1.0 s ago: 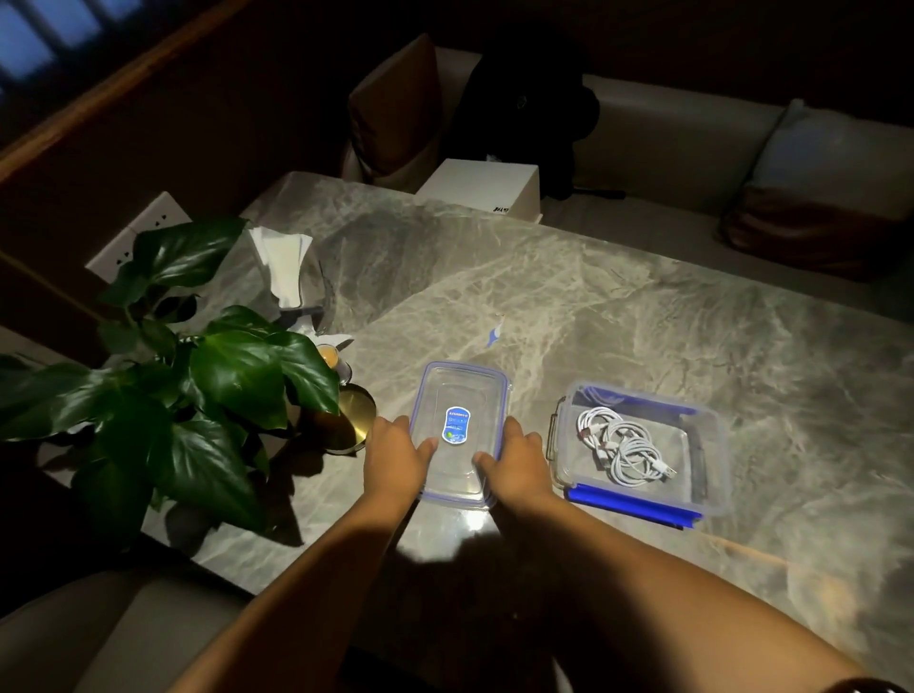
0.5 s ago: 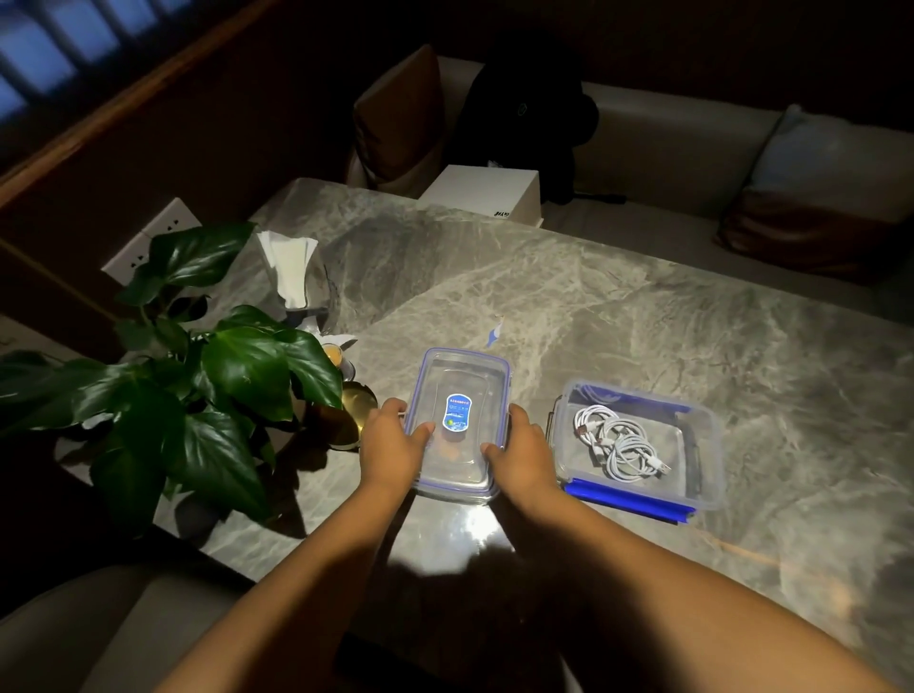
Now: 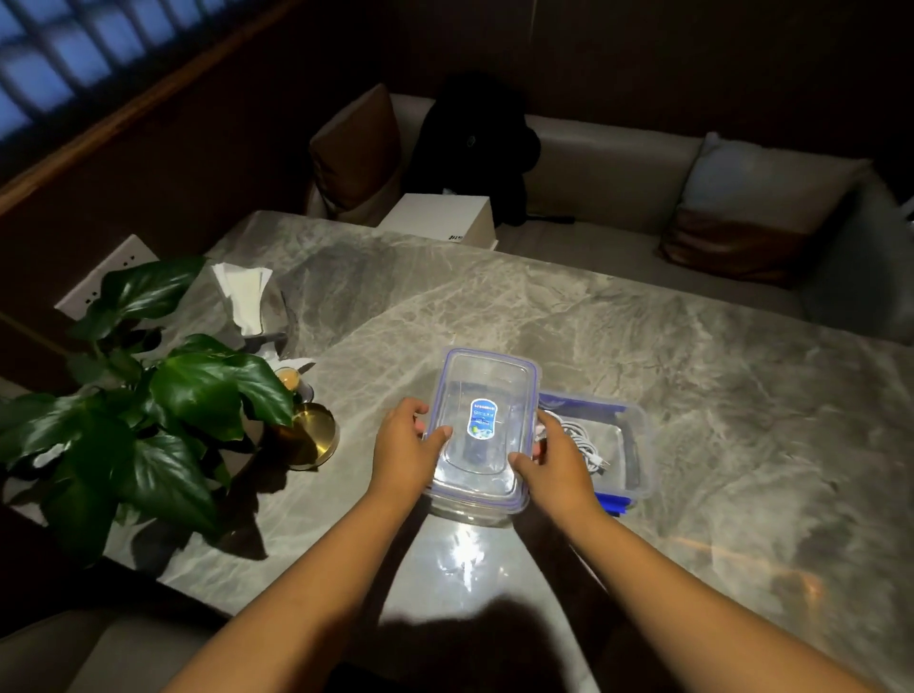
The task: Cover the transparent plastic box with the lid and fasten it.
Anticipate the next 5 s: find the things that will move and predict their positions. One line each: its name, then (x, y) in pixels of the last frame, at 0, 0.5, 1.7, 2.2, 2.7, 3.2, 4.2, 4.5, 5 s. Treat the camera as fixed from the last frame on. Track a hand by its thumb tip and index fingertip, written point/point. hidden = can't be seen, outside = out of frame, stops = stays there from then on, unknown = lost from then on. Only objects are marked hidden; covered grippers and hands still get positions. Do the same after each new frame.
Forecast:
clear plastic lid with blue label: (481, 427) (567, 437) (580, 442) (577, 444) (582, 444) (598, 451) (618, 461) stops
transparent plastic box with blue latches: (578, 451) (578, 451) (578, 451) (576, 454) (583, 454) (601, 461) (622, 470) stops
left hand: (447, 428)/(429, 413) (531, 429)/(517, 410) (553, 398)/(562, 389) (561, 399)/(570, 392) (560, 403)/(565, 394) (557, 427)/(555, 416) (580, 463)/(566, 458) (577, 464)/(557, 455) (572, 467)/(571, 472)
right hand: (510, 456)/(525, 411) (591, 473)/(612, 439) (574, 482)/(586, 501) (576, 474)/(567, 490) (584, 480)/(574, 501) (631, 471)/(640, 493) (662, 457)/(673, 480) (659, 472)/(674, 480) (663, 474)/(662, 490)

